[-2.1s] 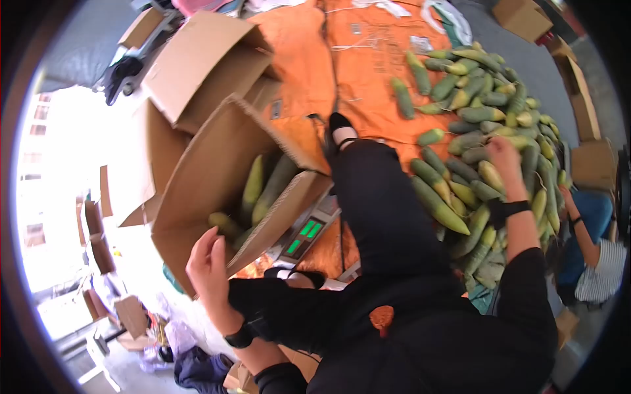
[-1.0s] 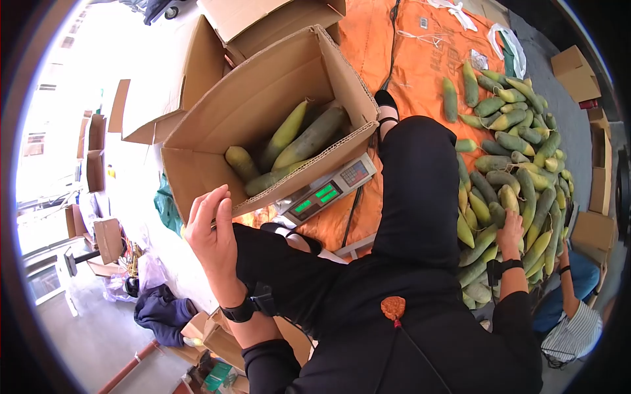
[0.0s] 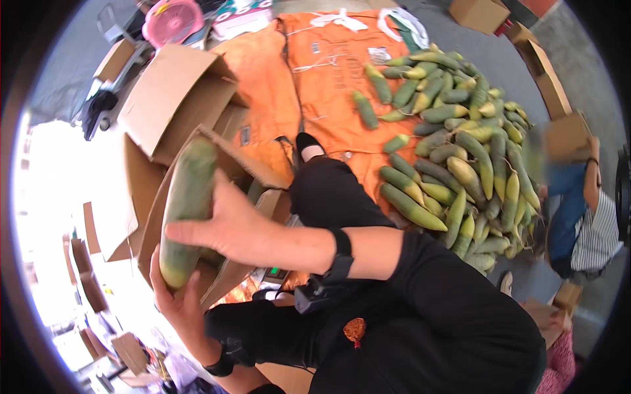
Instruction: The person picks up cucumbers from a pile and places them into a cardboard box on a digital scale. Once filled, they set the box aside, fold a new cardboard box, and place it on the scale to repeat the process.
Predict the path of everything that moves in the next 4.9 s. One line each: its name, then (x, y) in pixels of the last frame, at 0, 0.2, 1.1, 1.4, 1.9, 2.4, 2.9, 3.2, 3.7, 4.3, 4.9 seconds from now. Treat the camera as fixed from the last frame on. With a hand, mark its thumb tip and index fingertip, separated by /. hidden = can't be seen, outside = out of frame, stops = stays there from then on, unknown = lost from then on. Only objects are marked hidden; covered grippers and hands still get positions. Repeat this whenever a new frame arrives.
green cucumber with yellow tip: (187, 212) (181, 223) (227, 227) stops
green cucumber with yellow tip and long root: (402, 183) (402, 183) (402, 183) (402, 183) (402, 183) (395, 177) (374, 114) (208, 169) (197, 233) (206, 229) (206, 229)
left hand: (193, 276)/(157, 250) (189, 275)/(165, 250) (194, 257)/(187, 240) (183, 266)/(175, 249) (193, 282)/(186, 267) (197, 276)/(192, 265) (187, 278)/(183, 264) (178, 281)/(128, 260) (192, 273)/(167, 244) (189, 270)/(175, 250) (189, 284)/(182, 269)
right hand: (172, 224)/(183, 178) (238, 194)/(230, 163) (416, 175)/(417, 169) (425, 191)/(427, 185) (415, 183)/(417, 175) (404, 189)/(412, 174) (389, 133)/(393, 110) (258, 165)/(233, 128) (266, 163)/(248, 138) (414, 194)/(415, 186) (425, 213)/(429, 200)

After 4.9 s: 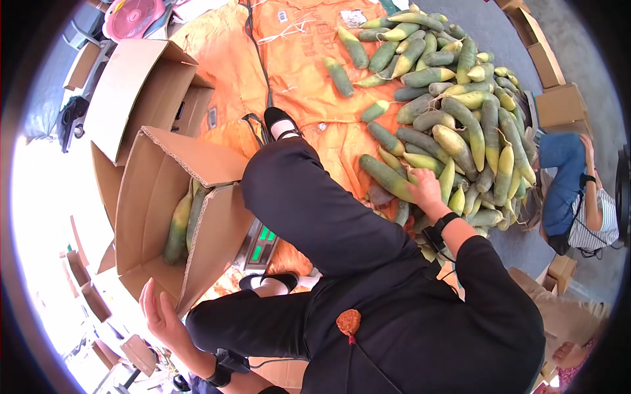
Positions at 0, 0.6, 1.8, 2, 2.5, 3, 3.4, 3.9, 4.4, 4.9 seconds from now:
long curved green cucumber: (447, 182) (441, 197) (439, 180) (446, 126) (135, 266) (155, 264) (190, 229) (199, 249) stops
left hand: (162, 295)/(152, 281) (162, 302)/(152, 290) (161, 302)/(151, 290) (158, 304)/(148, 294) (148, 300)/(103, 297) (164, 302)/(146, 285) (185, 266)/(173, 246) (163, 291)/(155, 275) (166, 298)/(157, 285) (171, 297)/(164, 286)
right hand: (410, 188)/(414, 173) (446, 179)/(460, 172) (436, 167)/(454, 132) (459, 105)/(497, 71) (70, 197)/(74, 157) (299, 83)/(299, 68) (405, 140)/(406, 132) (413, 182)/(421, 179) (402, 206)/(410, 183) (406, 205)/(412, 187)

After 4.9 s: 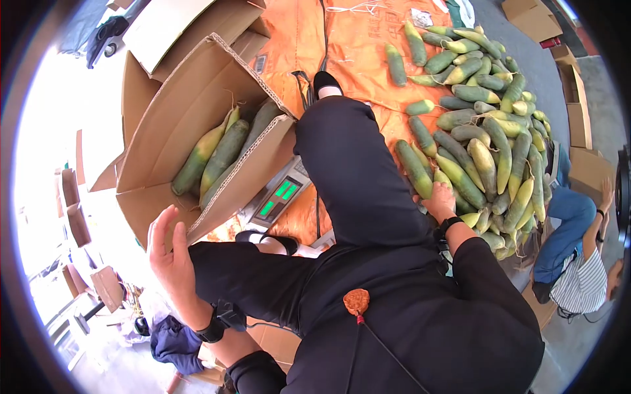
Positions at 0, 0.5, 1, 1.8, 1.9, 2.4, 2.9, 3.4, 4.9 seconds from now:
thick tapered green cucumber: (414, 168) (417, 155) (190, 104) (212, 143) (227, 146) (224, 153) stops
slender curved gray-green cucumber: hidden hidden hidden hidden hidden hidden hidden (422, 160) (427, 176)
left hand: (178, 226)/(173, 210) (167, 228)/(156, 208) (241, 243)/(150, 151) (197, 191)/(185, 144) (201, 187)/(195, 145) (158, 218)/(147, 193) (162, 223)/(155, 203) (169, 223)/(163, 205) (168, 213)/(166, 199)
right hand: (427, 203)/(437, 188) (440, 163)/(435, 164) (271, 199)/(261, 104) (420, 106)/(416, 98) (421, 115)/(416, 107) (414, 151)/(413, 148) (417, 176)/(415, 174) (418, 184)/(416, 181) (419, 211)/(422, 216)

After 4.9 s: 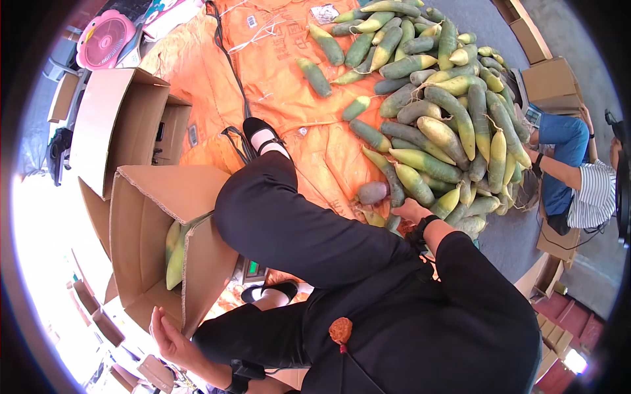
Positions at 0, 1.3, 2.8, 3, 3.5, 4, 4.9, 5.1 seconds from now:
slender curved gray-green cucumber: (387, 175) (362, 141) hidden hidden hidden hidden hidden hidden
open cardboard box: (286, 379) (286, 379) (286, 379) outside outside (79, 338) (68, 220) (68, 220)
left hand: (161, 320)/(155, 310) (163, 336)/(157, 328) (292, 390)/outside (305, 381)/(304, 382) outside (105, 388)/(97, 376) (100, 310)/(94, 299) (138, 329)/(126, 321)
right hand: (393, 213)/(400, 215) (387, 169)/(388, 145) (119, 184)/(113, 170) (135, 158)/(128, 143) (140, 189)/(140, 175) (145, 208)/(133, 188) stops

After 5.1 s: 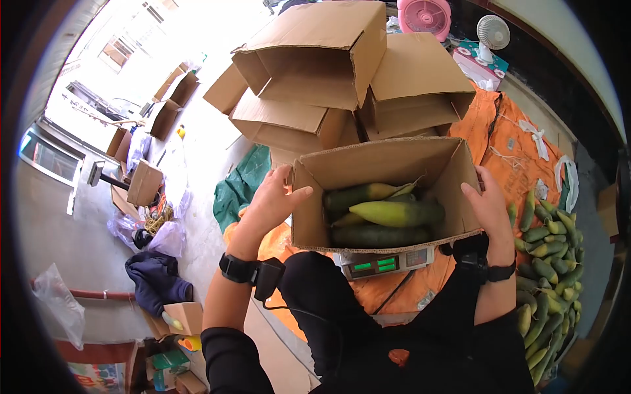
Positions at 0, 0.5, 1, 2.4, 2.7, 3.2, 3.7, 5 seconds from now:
open cardboard box: (385, 197) (389, 193) (331, 192) (272, 374) (275, 365) hidden hidden hidden
open cardboard box: (314, 56) (314, 56) (314, 56) (314, 56) (314, 56) (314, 56) (316, 48) (377, 186)
left hand: (306, 190)/(292, 167) (298, 207)/(290, 209) (244, 220)/(242, 224) (225, 383)/(222, 382) (214, 368)/(212, 365) (235, 171)/(247, 169) (301, 32)/(310, 45) (367, 251)/(372, 241)
right hand: (466, 185)/(470, 168) (468, 189)/(473, 190) (401, 159)/(418, 161) (239, 334)/(249, 329) (332, 234)/(340, 232) (377, 236)/(378, 230) (380, 241)/(383, 231) (411, 271)/(408, 256)

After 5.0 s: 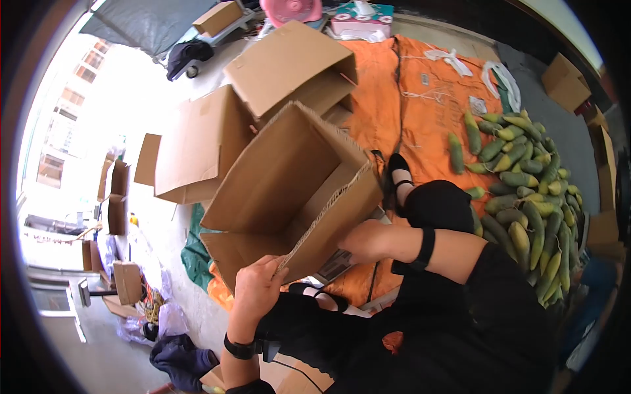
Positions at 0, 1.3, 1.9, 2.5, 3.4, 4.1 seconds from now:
long gray-green cucumber: hidden (550, 237) (546, 231) (372, 169) hidden (295, 257)
pale green and yellow cucumber: hidden hidden hidden hidden (537, 285) (527, 274)
open cardboard box: (291, 197) (303, 199) stops
left hand: (285, 273)/(288, 261) (302, 266)/(297, 259) (302, 278)/(300, 255) (331, 258)/(282, 188) (297, 265)/(296, 245) (283, 256)/(283, 234)
right hand: (355, 262)/(348, 249) (512, 240)/(517, 225) (525, 237)/(534, 222) (452, 152)/(430, 104) (517, 232)/(521, 228) (522, 272)/(525, 261)

